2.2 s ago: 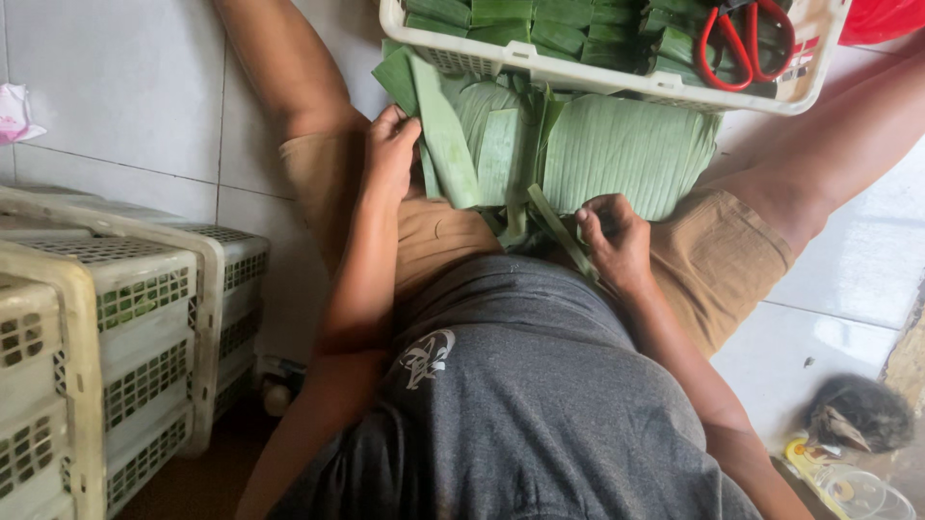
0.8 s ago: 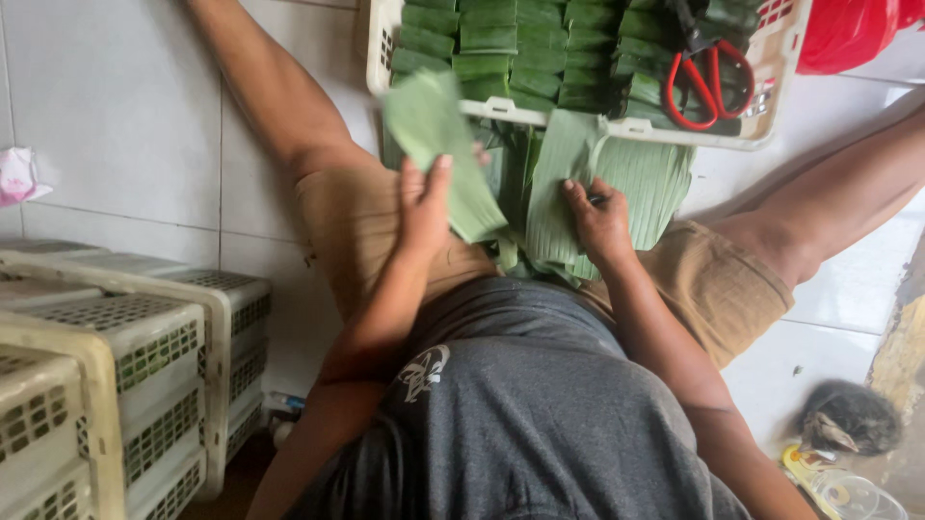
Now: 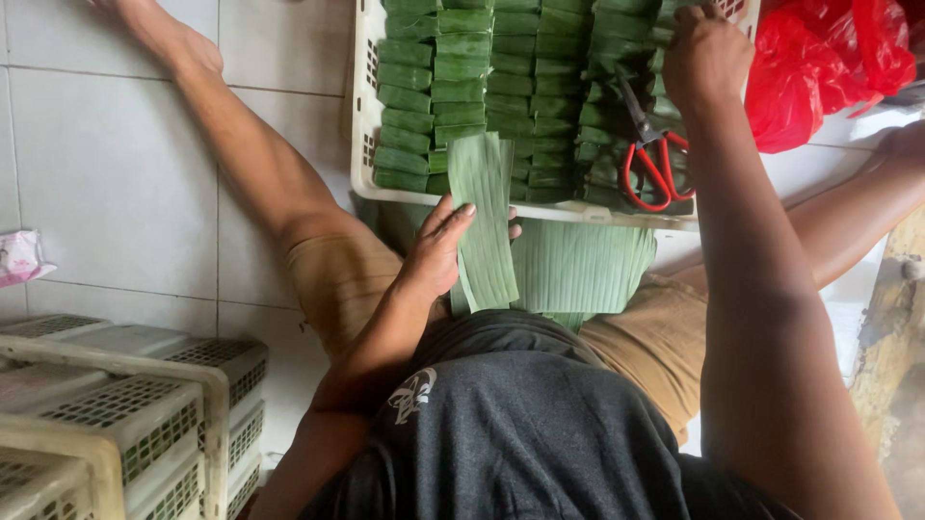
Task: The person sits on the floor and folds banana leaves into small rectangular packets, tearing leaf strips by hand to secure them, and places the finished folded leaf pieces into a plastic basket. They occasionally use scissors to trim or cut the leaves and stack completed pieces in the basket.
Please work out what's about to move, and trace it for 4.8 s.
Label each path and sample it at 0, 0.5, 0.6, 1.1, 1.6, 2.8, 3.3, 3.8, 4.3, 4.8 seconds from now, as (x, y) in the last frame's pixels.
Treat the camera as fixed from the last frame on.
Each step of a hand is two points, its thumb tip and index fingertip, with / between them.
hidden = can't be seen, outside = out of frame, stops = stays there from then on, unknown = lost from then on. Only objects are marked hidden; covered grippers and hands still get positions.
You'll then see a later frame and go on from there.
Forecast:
pale banana leaf strip: (481, 221) (494, 218) (498, 222) (524, 243) (523, 230) (515, 277) hidden hidden hidden hidden
small folded banana leaf packet: hidden hidden (667, 27) (527, 228) (532, 230) (517, 289) (552, 273) (553, 262) (552, 281) (540, 265)
banana leaf wrapper sheet: hidden hidden hidden hidden hidden (535, 282) (535, 282) (535, 282) (529, 294) (524, 311)
left hand: (468, 208)/(488, 186) (473, 200)/(496, 185) (480, 204)/(497, 187) (509, 209)/(520, 203) (514, 217)/(518, 201) (509, 281)/(517, 273) (524, 255)/(519, 258) (517, 245)/(503, 235) (504, 268)/(491, 272) (492, 249)/(500, 243)
right hand: (684, 42)/(682, 18) (687, 17)/outside (670, 32)/(675, 9) (538, 249)/(539, 229) (547, 280)/(544, 260) (526, 296)/(530, 276) (558, 281)/(563, 264) (563, 262)/(563, 257) (562, 281)/(558, 272) (558, 272)/(566, 260)

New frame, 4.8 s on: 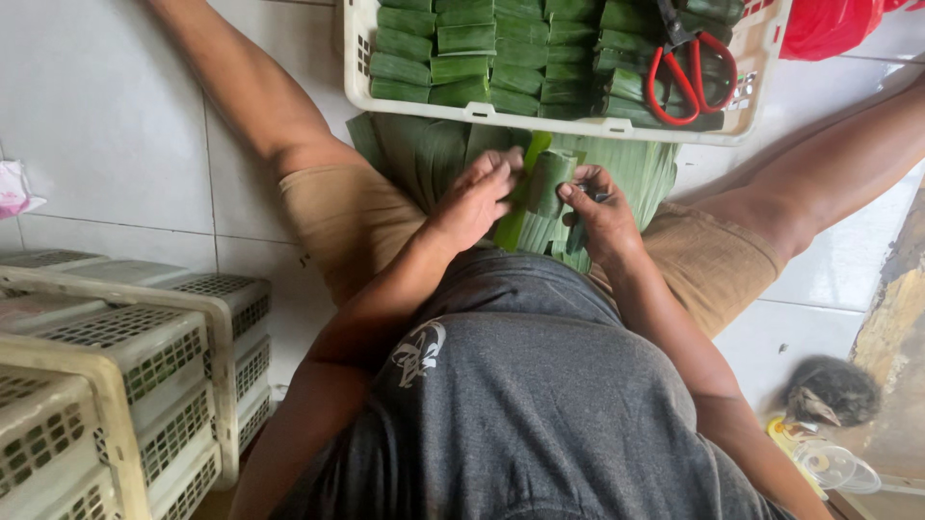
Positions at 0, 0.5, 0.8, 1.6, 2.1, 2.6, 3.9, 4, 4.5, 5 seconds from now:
banana leaf wrapper sheet: (532, 195) (519, 195) (541, 191) (531, 147) (528, 152) (526, 197) (518, 221) stops
small teal stapler: (594, 194) (598, 204) (594, 199) (582, 206) (563, 198) (586, 181) (594, 200) (595, 201) (583, 202) (570, 208)
left hand: (497, 163)/(505, 160) (518, 183)/(510, 177) (501, 177)/(533, 175) (534, 181)/(528, 148) (535, 180)/(529, 127) (542, 188)/(537, 154) (526, 179)/(536, 173) (520, 178)/(534, 172) (535, 182)/(534, 178) (526, 165)/(544, 180)
right hand: (567, 189)/(576, 177) (568, 192)/(577, 184) (565, 197)/(575, 183) (562, 189)/(560, 160) (533, 192)/(553, 148) (551, 170)/(552, 156) (557, 190)/(560, 186) (559, 193)/(561, 188) (555, 193)/(557, 182) (560, 175)/(564, 179)

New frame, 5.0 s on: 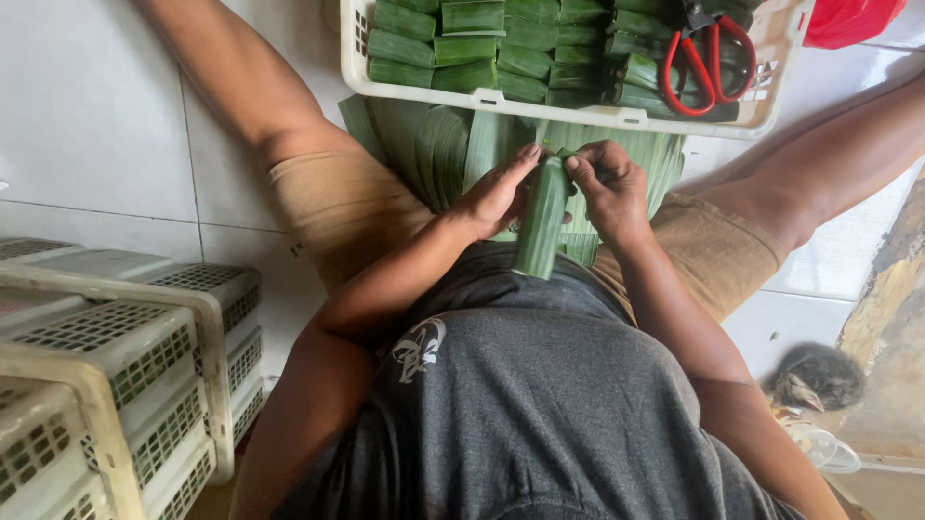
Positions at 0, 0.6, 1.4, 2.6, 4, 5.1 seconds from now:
banana leaf wrapper sheet: (543, 215) (505, 225) (496, 235) (546, 211) (549, 234) (516, 216)
small teal stapler: (579, 198) (562, 205) (543, 212) (603, 196) (594, 227) (560, 225)
left hand: (534, 152)/(551, 168) (532, 171)/(530, 180) (537, 200)/(529, 194) (550, 195)/(544, 171) (553, 219)/(543, 197) (525, 169)/(533, 182)
right hand: (569, 162)/(572, 167) (544, 217)/(560, 169) (533, 228)/(551, 206) (572, 191)/(576, 178) (565, 217)/(562, 213) (559, 200)/(547, 192)

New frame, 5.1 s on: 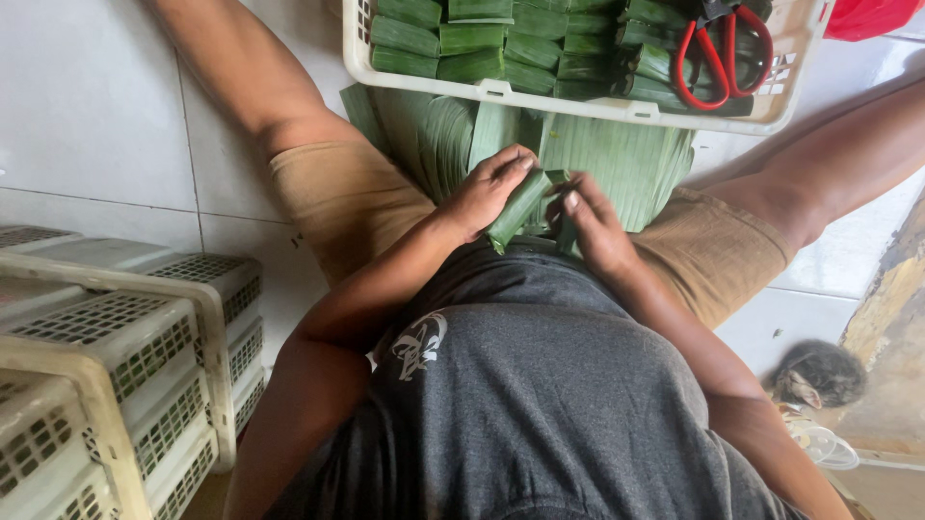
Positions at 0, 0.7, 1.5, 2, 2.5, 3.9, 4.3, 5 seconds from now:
small teal stapler: (565, 220) (547, 213) (567, 186) (563, 193) (566, 200) (603, 194) (607, 192) (583, 201)
narrow dark banana leaf strip: hidden hidden (532, 156) (532, 156) (532, 156) (561, 170) (565, 166) (547, 176)
light green banana leaf strip: (493, 139) (493, 139) (493, 139) (493, 139) (493, 139) (493, 139) (503, 158) (511, 184)
left hand: (531, 161)/(539, 175) (531, 189)/(530, 189) unknown
right hand: (565, 194)/(553, 185) (527, 228)/(550, 197) (553, 195)/(562, 180) (563, 200)/(564, 167) (551, 199)/(556, 181) (575, 189)/(566, 175) (579, 186)/(571, 173) (553, 194)/(548, 187)

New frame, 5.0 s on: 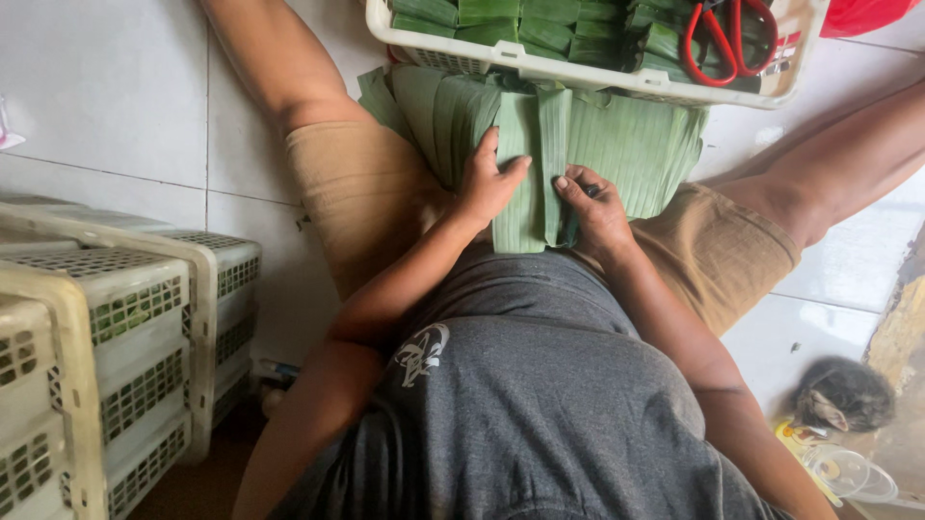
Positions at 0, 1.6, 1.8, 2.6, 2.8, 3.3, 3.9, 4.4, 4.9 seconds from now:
small teal stapler: (590, 189) (569, 195) (655, 139) hidden hidden hidden hidden hidden hidden
narrow dark banana leaf strip: (554, 168) (529, 180) (515, 173) (515, 166) (518, 162) (546, 171) (552, 143) (553, 143) (544, 176)
small dark folded leaf packet: hidden hidden hidden hidden outside (547, 154) (553, 159) (551, 173) (539, 193)
left hand: (524, 157)/(516, 136) (524, 153)/(523, 160) (506, 148)/(516, 146) (507, 129)/(522, 127) (511, 129)/(524, 129) (532, 132)/(541, 132) (541, 152)/(548, 141) (541, 165)/(551, 154) (533, 169)/(546, 159)
right hand: (560, 180)/(554, 176) (547, 185)/(546, 183) (634, 120)/(627, 116) unknown

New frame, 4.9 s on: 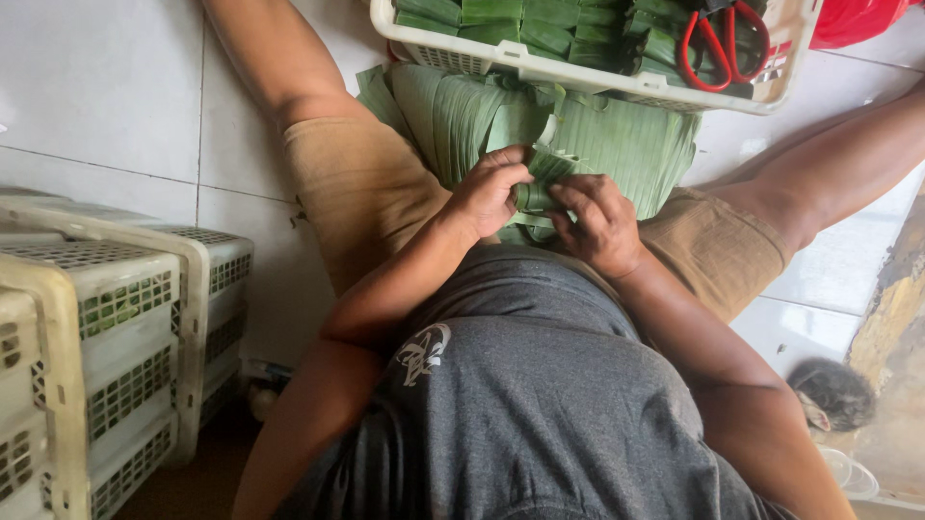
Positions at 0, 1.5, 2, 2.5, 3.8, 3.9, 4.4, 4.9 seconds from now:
small teal stapler: hidden hidden (631, 161) (638, 159) (646, 177) (651, 176) (621, 175) (597, 188)
small dark folded leaf packet: (538, 192) (528, 217) (589, 154) (603, 144) (613, 165) (615, 162) (575, 161) hidden
curved banana leaf sheet: hidden hidden (485, 127) (469, 126) (457, 129) stops
wide pale banana leaf sheet: hidden (574, 153) (574, 153) (574, 153) (579, 160) (583, 154) (556, 162) (557, 180)
left hand: (531, 169)/(544, 159) (517, 181)/(521, 167) (506, 131)/(491, 119) (484, 133)/(482, 103) (553, 144)/(544, 140) (557, 138)/(550, 144) (539, 156)/(552, 147) (558, 187)/(557, 167)
right hand: (552, 207)/(556, 184) (531, 235)/(532, 194) (593, 165)/(603, 130) (612, 147)/(618, 139) (622, 166)/(628, 157) (625, 167)/(632, 153) (588, 166)/(602, 152) (565, 181)/(561, 175)

